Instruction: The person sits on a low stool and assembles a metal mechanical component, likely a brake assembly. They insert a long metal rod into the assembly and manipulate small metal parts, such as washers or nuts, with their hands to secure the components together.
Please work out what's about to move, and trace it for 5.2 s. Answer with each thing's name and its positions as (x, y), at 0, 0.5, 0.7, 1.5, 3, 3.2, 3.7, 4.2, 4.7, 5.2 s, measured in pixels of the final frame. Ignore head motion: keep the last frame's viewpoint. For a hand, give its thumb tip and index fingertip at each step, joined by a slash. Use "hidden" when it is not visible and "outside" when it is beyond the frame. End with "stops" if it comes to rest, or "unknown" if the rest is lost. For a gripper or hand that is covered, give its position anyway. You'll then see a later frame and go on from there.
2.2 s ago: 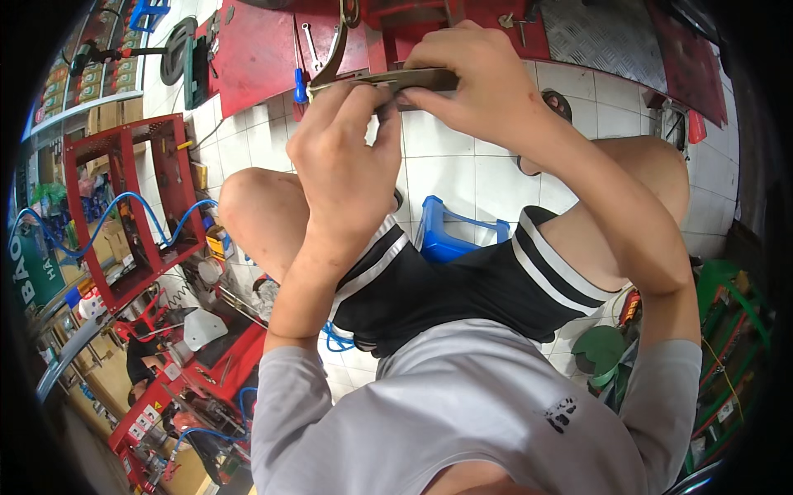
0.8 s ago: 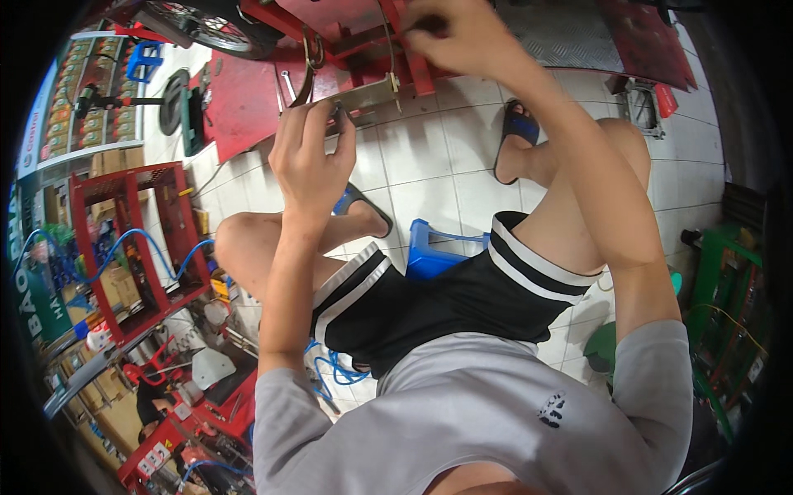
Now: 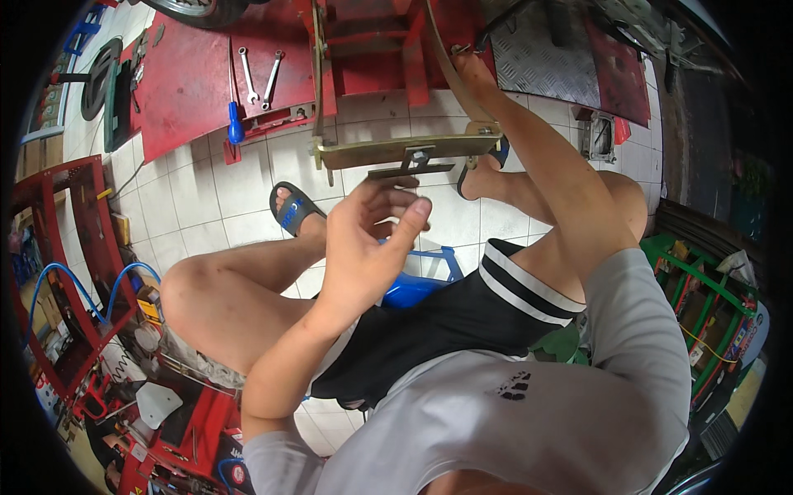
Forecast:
left hand: (424, 206)/(416, 190) (435, 159)/(420, 142) (427, 154)/(421, 149) (427, 152)/(428, 149) (426, 151)/(428, 154) (425, 152)/(426, 155) (418, 150)/(420, 143) (421, 152)/(423, 143) (428, 153)/(422, 143) (421, 154)/(426, 142)
right hand: (455, 64)/(451, 64) (479, 47)/(469, 33) (437, 103)/(415, 101) (423, 132)/(405, 130) (415, 129)/(397, 129) (422, 137)/(397, 135) (419, 134)/(399, 130) (401, 107)/(409, 126) (398, 67)/(411, 130) (400, 82)/(397, 110)

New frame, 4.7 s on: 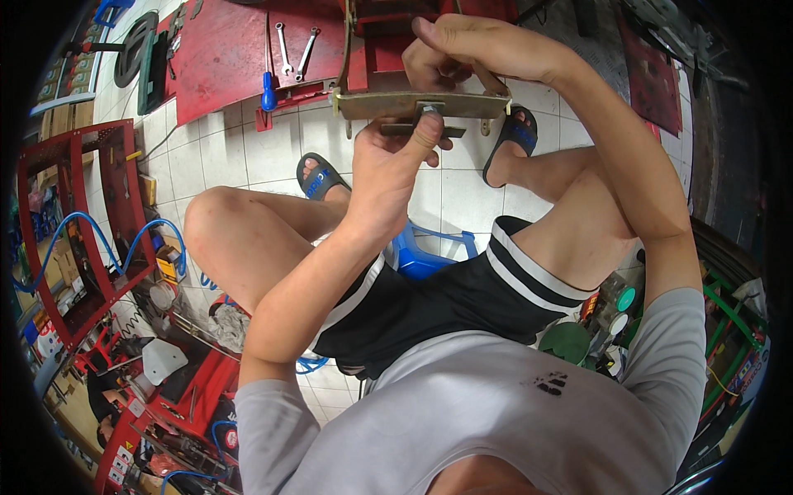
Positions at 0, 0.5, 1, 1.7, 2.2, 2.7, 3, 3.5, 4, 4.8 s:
left hand: (439, 114)/(437, 110) (432, 115)/(441, 109) (448, 113)/(448, 112) (452, 111)/(455, 109) (451, 116)/(445, 108) (464, 166)/(458, 155) (500, 212)/(492, 205) (500, 204)/(492, 199) (471, 167)/(463, 144) (323, 121)/(326, 107)
right hand: (409, 33)/(426, 96) (413, 48)/(414, 78) (449, 98)/(430, 90) (448, 98)/(438, 93) (443, 81)/(434, 70) (504, 21)/(504, 20) (496, 68)/(494, 62) (482, 56)/(474, 52) (485, 45)/(481, 36) (406, 92)/(399, 78)

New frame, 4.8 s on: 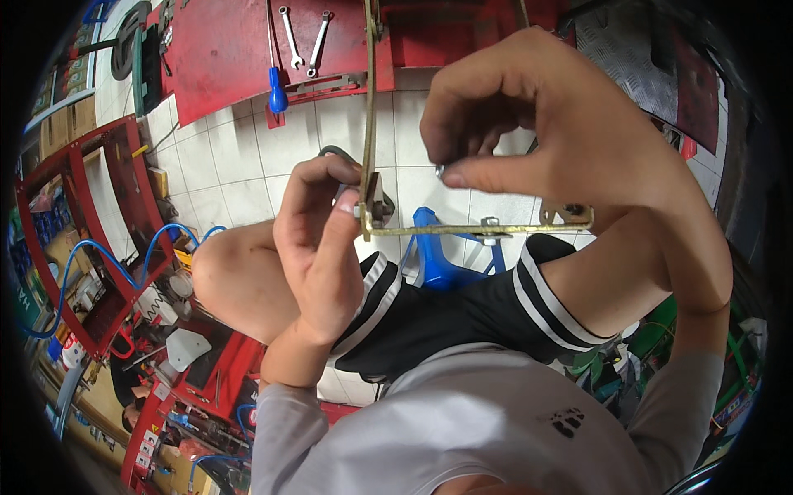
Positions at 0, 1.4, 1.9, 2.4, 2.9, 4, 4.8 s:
brass-coloured metal bracket frame: (465, 229) (456, 229) (438, 230) (454, 229) (458, 229) (405, 228) (477, 220)
small steel nut: (440, 171) (398, 209) (396, 209) (393, 208) (396, 211) hidden (388, 195)
left hand: (345, 198)/(346, 169) (361, 200)/(357, 172) (361, 199)/(357, 171) (361, 200)/(356, 171) (360, 203)/(356, 169) (344, 196)/(349, 173) (347, 208)/(353, 179)
right hand: (457, 181)/(449, 157) (422, 184)/(412, 173) (428, 196)/(414, 183) (437, 187)/(425, 185) (418, 167)/(443, 195) (408, 193)/(416, 199) (533, 11)/(538, 3)

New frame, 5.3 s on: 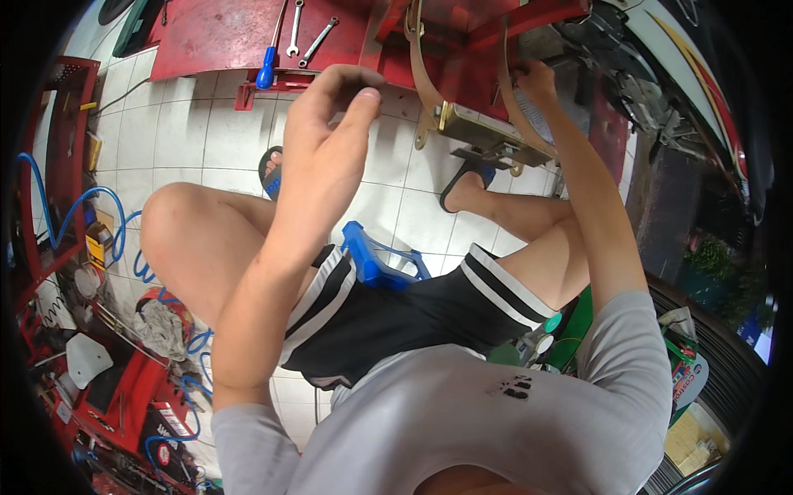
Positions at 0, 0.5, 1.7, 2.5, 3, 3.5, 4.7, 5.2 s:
threaded metal rod with knob: (504, 110) (519, 200) (391, 134) (371, 122) (383, 118) (382, 121) (380, 119) (374, 117)
left hand: (376, 92)/(382, 86) (457, 219)/(470, 172) (360, 125)/(375, 108) (339, 122)/(340, 109) (350, 112)/(354, 98) (344, 116)/(364, 103) (343, 117)/(348, 94) (340, 115)/(347, 95)
right hand: (514, 72)/(517, 67) (543, 192)/(539, 181) (426, 125)/(409, 113) (393, 122)/(382, 113) (383, 130)/(370, 117) (384, 121)/(376, 110) (382, 120)/(371, 108) (382, 120)/(369, 110)

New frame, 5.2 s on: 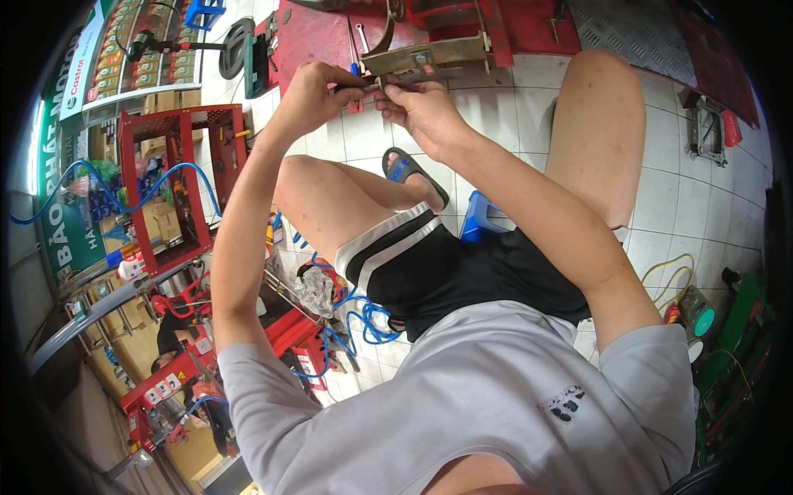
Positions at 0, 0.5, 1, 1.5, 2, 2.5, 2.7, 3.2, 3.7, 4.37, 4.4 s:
left hand: (358, 96)/(361, 82) (354, 96)/(362, 81) (355, 96)/(360, 83) (356, 93)/(361, 75) (354, 93)/(356, 73) (359, 99)/(364, 84) (355, 94)/(359, 74) (363, 91)/(364, 68) (366, 90)/(366, 66) (323, 87)/(343, 70) (312, 87)/(337, 68)
right hand: (388, 88)/(378, 85) (386, 87)/(377, 84) (389, 90)/(380, 85) (403, 95)/(386, 88) (407, 95)/(390, 87) (412, 100)/(401, 91) (412, 101)/(400, 91) (411, 96)/(401, 91) (406, 95)/(396, 89) (405, 86)/(403, 80) (407, 85)/(405, 78)

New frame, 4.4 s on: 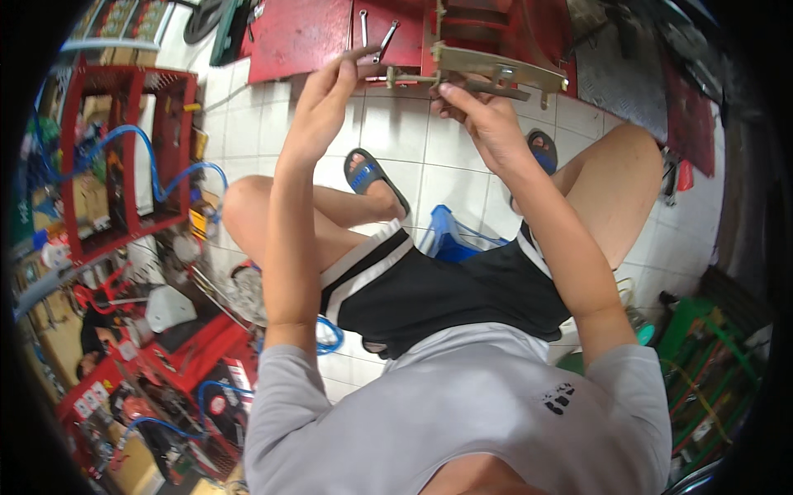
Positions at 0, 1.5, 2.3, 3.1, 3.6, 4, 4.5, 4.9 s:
left hand: (342, 56)/(370, 45) (395, 61)/(409, 66) (389, 69)/(401, 67) (346, 31)/(384, 30) (349, 36)/(380, 38) (364, 42)/(391, 41) (368, 40)/(386, 38) (370, 38)/(387, 33)
right hand: (445, 87)/(438, 79) (449, 78)/(452, 68) (449, 78)/(447, 70) (472, 70)/(455, 66) (478, 71)/(452, 66) stops

